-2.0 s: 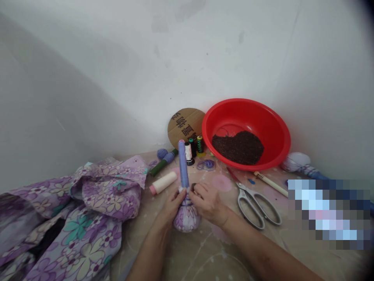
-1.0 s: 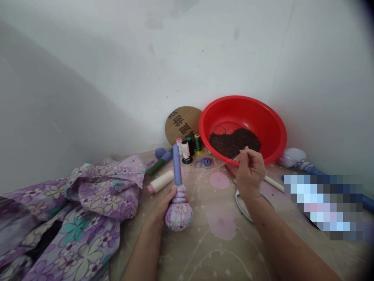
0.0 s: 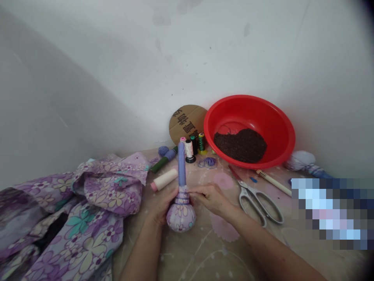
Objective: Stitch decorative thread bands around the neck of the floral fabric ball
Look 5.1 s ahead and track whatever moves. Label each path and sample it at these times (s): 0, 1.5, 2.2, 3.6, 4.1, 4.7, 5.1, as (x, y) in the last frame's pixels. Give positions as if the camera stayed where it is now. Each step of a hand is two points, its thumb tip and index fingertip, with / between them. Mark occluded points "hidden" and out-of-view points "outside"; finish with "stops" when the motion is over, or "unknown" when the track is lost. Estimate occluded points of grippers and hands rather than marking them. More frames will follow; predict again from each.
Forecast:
sewing needle with thread: (189, 193) (189, 192) (191, 193) (192, 191) (192, 188) (189, 191) (199, 180)
right hand: (191, 195)/(184, 193) (195, 192)/(186, 191) (195, 193)/(188, 194) (194, 194)/(189, 193) (197, 189)/(193, 188) (193, 191)/(190, 193) (203, 179)/(200, 184)

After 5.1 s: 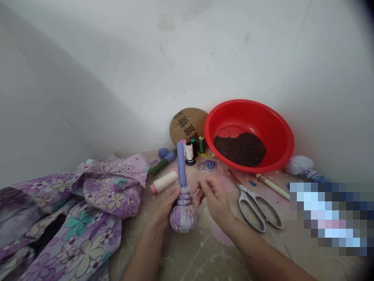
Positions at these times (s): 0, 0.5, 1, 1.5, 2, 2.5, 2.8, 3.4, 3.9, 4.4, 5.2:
floral fabric ball with purple handle: (184, 208) (184, 207) (181, 207) (180, 207) (179, 209) (179, 210) (180, 210) (179, 212) (179, 215) (179, 216) (180, 219)
sewing needle with thread: (199, 183) (242, 158) (201, 177) (187, 194) (188, 192) (188, 193) (188, 193) (189, 195) (191, 197) (192, 198) (193, 199)
left hand: (183, 188)/(186, 190) (183, 185)/(185, 190) (180, 187)/(183, 189) (178, 188)/(181, 189) (179, 188)/(185, 189) (180, 189)/(187, 190) (179, 188)/(187, 192) (178, 191)/(186, 189) (181, 193)/(189, 192) (180, 193)/(190, 200) (183, 194)/(191, 204)
right hand: (204, 182)/(200, 187) (243, 162)/(240, 163) (205, 180)/(200, 179) (192, 197)/(183, 194) (194, 195)/(184, 190) (195, 196)/(185, 192) (196, 196)/(186, 192) (194, 197)/(186, 195) (193, 197)/(187, 198) (196, 198)/(188, 199) (193, 199)/(190, 202)

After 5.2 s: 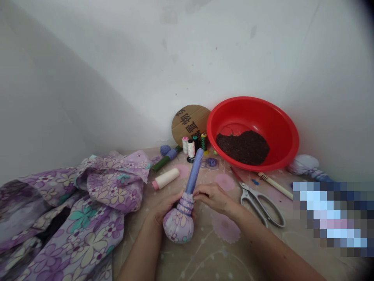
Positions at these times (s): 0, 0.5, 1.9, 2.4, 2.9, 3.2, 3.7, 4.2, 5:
floral fabric ball with purple handle: (182, 215) (182, 210) (185, 204) (185, 203) (184, 203) (183, 203) (181, 204) stops
sewing needle with thread: (194, 196) (192, 193) (195, 184) (243, 156) (244, 154) (200, 179) (190, 188) stops
left hand: (185, 191)/(193, 200) (186, 188)/(187, 187) (185, 184)/(187, 190) (185, 183)/(187, 188) (184, 183)/(187, 188) (182, 183)/(186, 189) (180, 184)/(185, 188) (183, 185)/(183, 185) (181, 185)/(184, 189)
right hand: (194, 195)/(192, 198) (195, 198)/(187, 190) (199, 182)/(196, 188) (251, 154)/(251, 157) (245, 159)/(242, 154) (203, 181)/(197, 181) (194, 191)/(188, 188) (194, 191)/(188, 186) (195, 194)/(188, 189)

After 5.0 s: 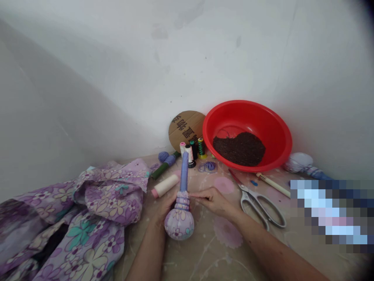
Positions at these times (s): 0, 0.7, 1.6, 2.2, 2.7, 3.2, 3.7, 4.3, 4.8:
sewing needle with thread: (190, 196) (192, 198) (193, 198) (192, 195) (191, 196) (201, 185) (235, 163) (216, 166) (193, 191)
right hand: (195, 200)/(188, 195) (196, 199)/(189, 198) (194, 201)/(191, 203) (195, 196)/(191, 196) (194, 198)/(192, 200) (201, 185)/(200, 190) (231, 168)/(229, 170) (219, 172)/(214, 168) (196, 193)/(190, 192)

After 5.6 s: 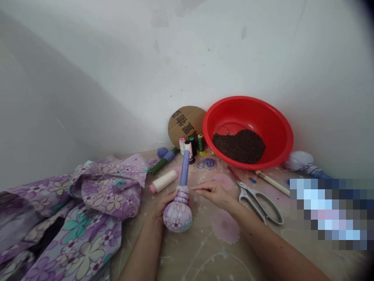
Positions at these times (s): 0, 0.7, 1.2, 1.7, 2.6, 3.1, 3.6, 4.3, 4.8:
left hand: (181, 193)/(185, 194) (179, 193)/(185, 194) (180, 193)/(186, 194) (181, 193)/(185, 197) (183, 195)/(187, 197) (185, 195)/(188, 193) (186, 196)/(189, 192) (186, 191)/(187, 190) (190, 189)/(189, 189)
right hand: (195, 192)/(189, 190) (194, 195)/(188, 191) (194, 196)/(188, 191) (193, 195)/(188, 193) (192, 195)/(192, 198) (191, 195)/(193, 196) (193, 196)/(189, 192) stops

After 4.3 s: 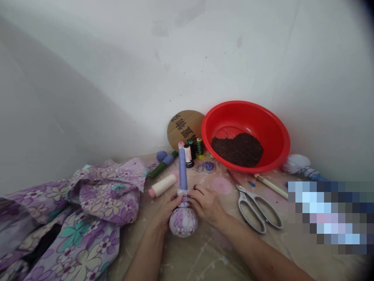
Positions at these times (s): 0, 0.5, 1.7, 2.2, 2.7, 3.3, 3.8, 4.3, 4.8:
sewing needle with thread: (188, 196) (189, 194) (233, 159) (221, 163) (254, 151) (270, 150) (231, 160) (190, 194) (192, 198)
right hand: (192, 197)/(189, 197) (191, 195)/(191, 197) (229, 162)/(229, 167) (224, 172)/(222, 168) (249, 156)/(249, 155) (267, 151)/(264, 153) (233, 163)/(231, 162) (191, 197)/(187, 195) (191, 199)/(197, 202)

